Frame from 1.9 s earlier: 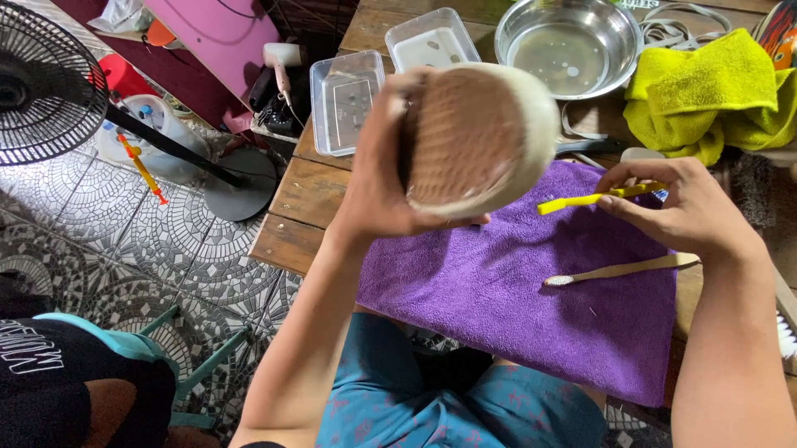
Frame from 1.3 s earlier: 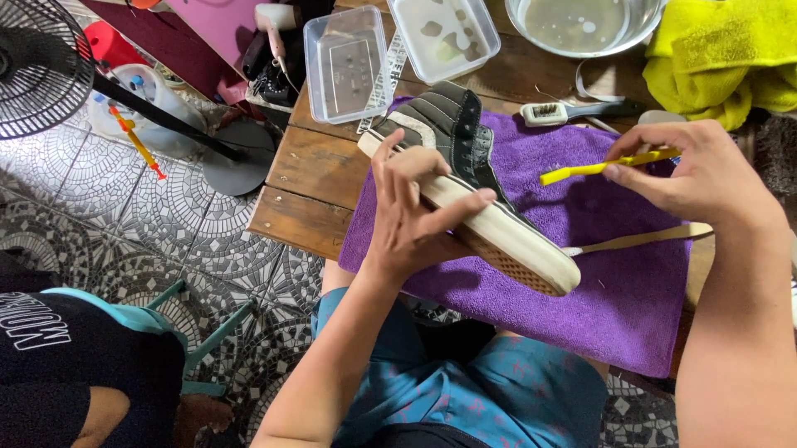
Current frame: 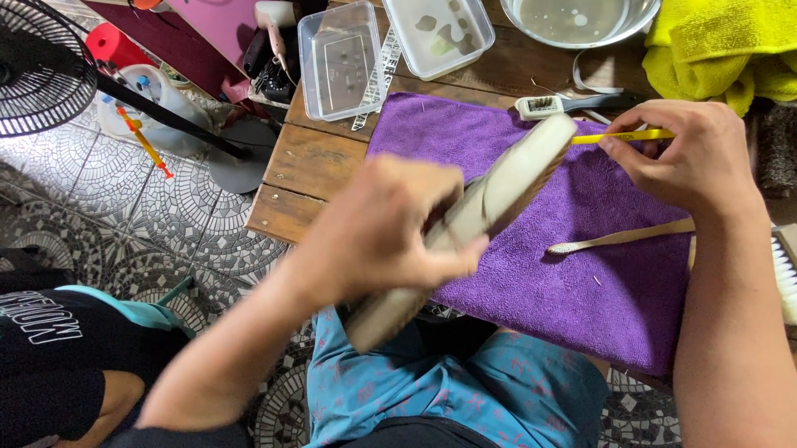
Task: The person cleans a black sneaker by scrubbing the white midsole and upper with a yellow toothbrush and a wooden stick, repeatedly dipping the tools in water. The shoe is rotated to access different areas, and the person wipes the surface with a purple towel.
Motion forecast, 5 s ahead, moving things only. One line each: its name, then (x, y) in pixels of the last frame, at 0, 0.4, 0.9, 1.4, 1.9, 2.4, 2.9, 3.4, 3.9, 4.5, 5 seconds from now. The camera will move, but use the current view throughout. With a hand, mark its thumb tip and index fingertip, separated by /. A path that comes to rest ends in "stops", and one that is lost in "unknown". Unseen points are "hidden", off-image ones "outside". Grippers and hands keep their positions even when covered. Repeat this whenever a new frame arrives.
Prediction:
black sneaker with white midsole: (467, 227) (442, 302) (460, 326) (430, 270) (472, 260) (474, 250) (474, 244) (473, 243) (474, 245) (478, 250) (485, 247)
yellow brush: (616, 137) (595, 140) (601, 139) (615, 115) (680, 47) (616, 21) (613, 32) (613, 33) (620, 31) (626, 28) (628, 26)
left hand: (481, 244)/(440, 231) (487, 356)/(443, 350) (502, 378)/(452, 267) (472, 392)/(420, 188) (537, 245)/(590, 181) (537, 197)/(571, 175) (540, 193)/(569, 183) (542, 191)/(568, 187) (542, 192)/(584, 171) (532, 208)/(576, 177) (525, 213)/(571, 187)
right hand: (611, 142)/(611, 132) (599, 138)/(605, 132) (601, 136)/(605, 133) (616, 112)/(626, 114) (690, 70)/(697, 57) (625, 31)/(623, 25) (623, 43)/(620, 29) (623, 42)/(619, 32) (642, 47)/(627, 30) (633, 49)/(627, 48) (637, 33)/(631, 40)

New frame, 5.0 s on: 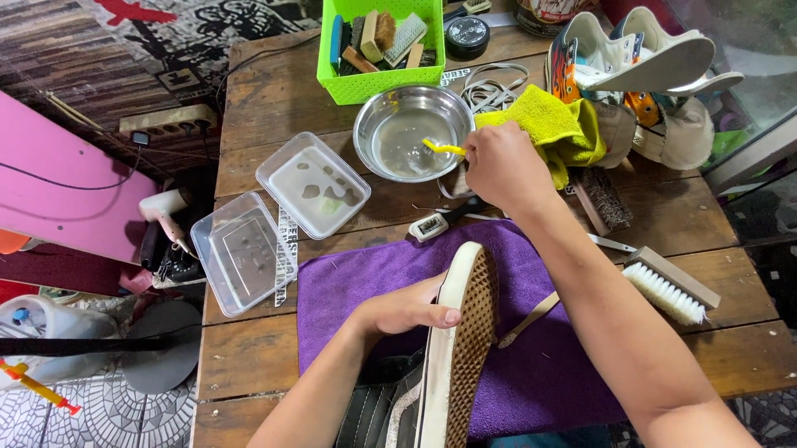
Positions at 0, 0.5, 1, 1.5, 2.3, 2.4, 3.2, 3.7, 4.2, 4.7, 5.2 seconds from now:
black sneaker with white midsole: (442, 367) (441, 367) (443, 366) (440, 366) outside outside (465, 443) (466, 444) (468, 445) outside outside
yellow brush: (462, 152) (459, 152) (471, 152) (475, 156) (490, 289) (484, 297) (471, 380) (469, 390) (464, 277) (507, 279) (507, 279)
wooden toothbrush: (538, 312) (538, 312) (538, 312) (538, 312) (538, 312) (538, 312) (538, 312) (538, 312) (538, 312) (538, 314) (554, 357)
left hand: (459, 324)/(484, 277) (457, 323)/(483, 275) (458, 319)/(485, 266) (467, 320)/(485, 262) outside/(454, 381) outside/(462, 386) outside/(456, 376) outside/(464, 387) outside/(464, 382) outside/(466, 379) outside/(475, 409)
right hand: (470, 155)/(469, 160) (472, 161)/(466, 154) (492, 161)/(480, 153) (502, 165)/(493, 156) (468, 255)/(507, 279) (460, 262)/(497, 285) (450, 331)/(496, 343) (449, 345)/(491, 355) (454, 245)/(505, 268) (541, 335)/(519, 311) (556, 358)/(558, 340)

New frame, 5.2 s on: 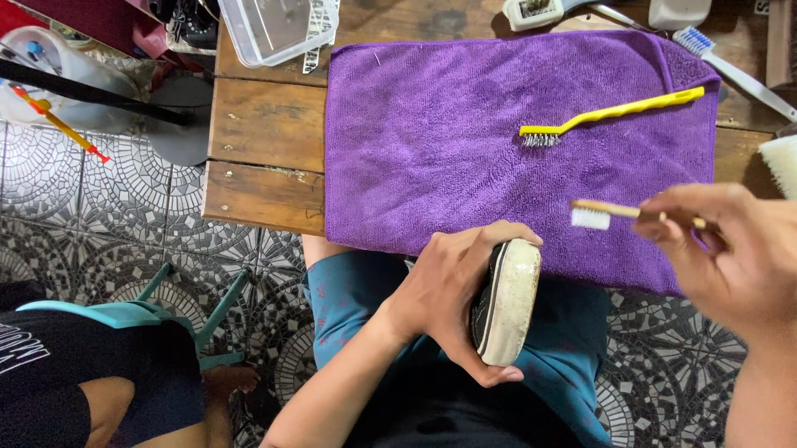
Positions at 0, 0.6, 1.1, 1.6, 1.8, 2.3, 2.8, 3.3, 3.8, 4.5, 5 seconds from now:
black sneaker with white midsole: (506, 302) (525, 333) (586, 314) (602, 277) (600, 304) (629, 140) (507, 306) (508, 262) (506, 253) (480, 263) (481, 276)
wooden toothbrush: (660, 217) (711, 213) outside hidden hidden hidden outside (622, 171) (603, 157) (607, 192) (590, 186)
left hand: (518, 373)/(531, 244) (542, 429)/(559, 254) (600, 441)/(658, 163) (628, 390)/(711, 111) (638, 436)/(714, 130) (666, 315)/outside (502, 435)/(591, 199) (540, 345)/(535, 183) (539, 334)/(554, 173) (524, 292)/(499, 149) (521, 325)/(533, 197)
right hand: (642, 223)/(655, 205) (718, 221)/(727, 202) outside outside outside unknown

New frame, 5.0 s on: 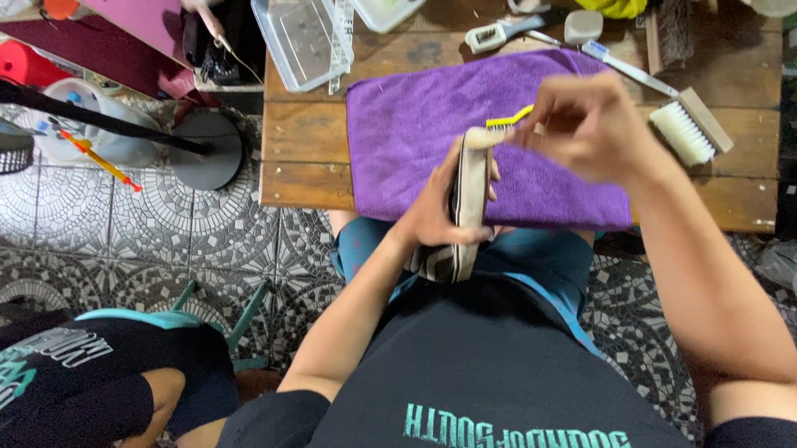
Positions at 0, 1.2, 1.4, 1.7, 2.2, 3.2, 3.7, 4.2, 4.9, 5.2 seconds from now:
black sneaker with white midsole: (466, 205) (462, 200) (462, 197) (460, 202) (461, 198) (456, 188) (454, 191) (454, 188) stops
wooden toothbrush: (513, 132) (502, 154) (504, 142) (496, 157) (504, 159) outside outside outside outside outside
left hand: (494, 231)/(492, 152) (479, 245)/(487, 144) (478, 242)/(486, 147) (468, 240)/(474, 149) (474, 240)/(482, 147) (479, 225)/(486, 140) stops
right hand: (508, 141)/(535, 141) (508, 154)/(520, 161) (512, 142)/(523, 150) (498, 156)/(510, 166) (500, 149)/(515, 161) outside outside outside outside outside

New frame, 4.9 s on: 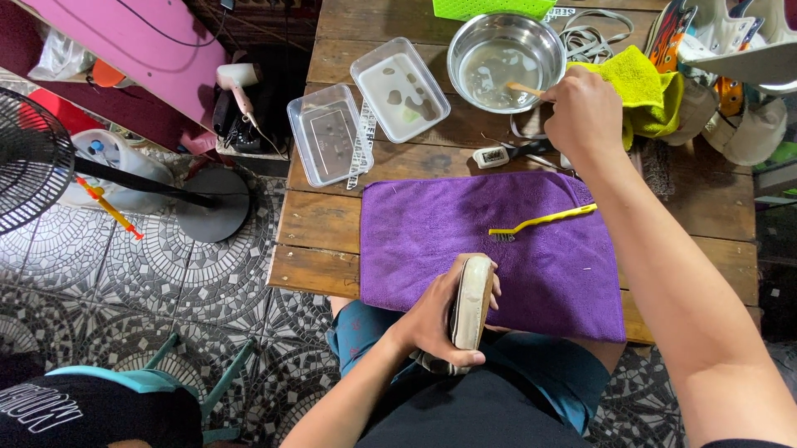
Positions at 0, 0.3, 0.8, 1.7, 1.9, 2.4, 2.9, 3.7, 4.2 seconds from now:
wooden toothbrush: (542, 93) (542, 94) (540, 100) (560, 103) (553, 158) (511, 282) (507, 292) (521, 268) (523, 261)
right hand: (570, 112)/(546, 99) (565, 111)/(545, 99) (563, 113)/(543, 106) (591, 143)/(566, 115) (569, 175)/(560, 171) (516, 280)/(537, 287) (509, 293)/(523, 291) (525, 263)/(533, 276) (521, 255)/(537, 275)

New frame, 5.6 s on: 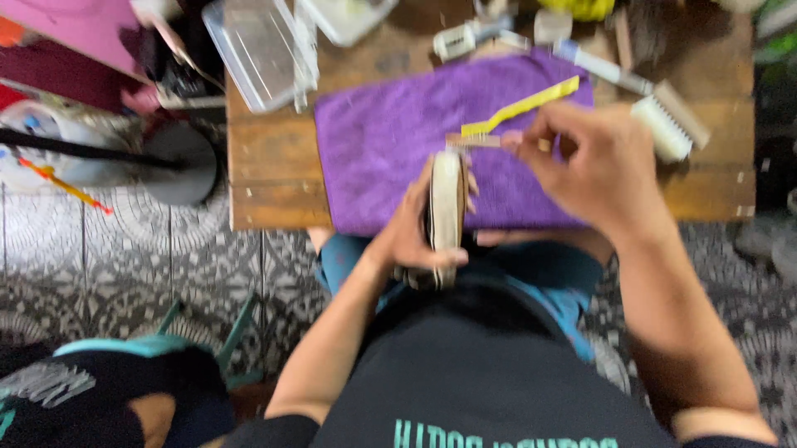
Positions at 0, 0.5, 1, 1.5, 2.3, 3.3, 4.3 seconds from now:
wooden toothbrush: (508, 142) (506, 138) (507, 135) (505, 137) (491, 165) (489, 177) (488, 170)
left hand: (468, 258)/(468, 165) (466, 258)/(467, 167) (468, 255)/(466, 166) (467, 254)/(466, 162) (467, 251)/(465, 160) (466, 259)/(455, 154) (465, 261)/(465, 161)
right hand: (511, 139)/(536, 148) (499, 132)/(528, 140) (496, 126)/(532, 135) (497, 127)/(528, 139) (490, 150)/(517, 165) (477, 176)/(507, 173) (483, 174)/(506, 172)

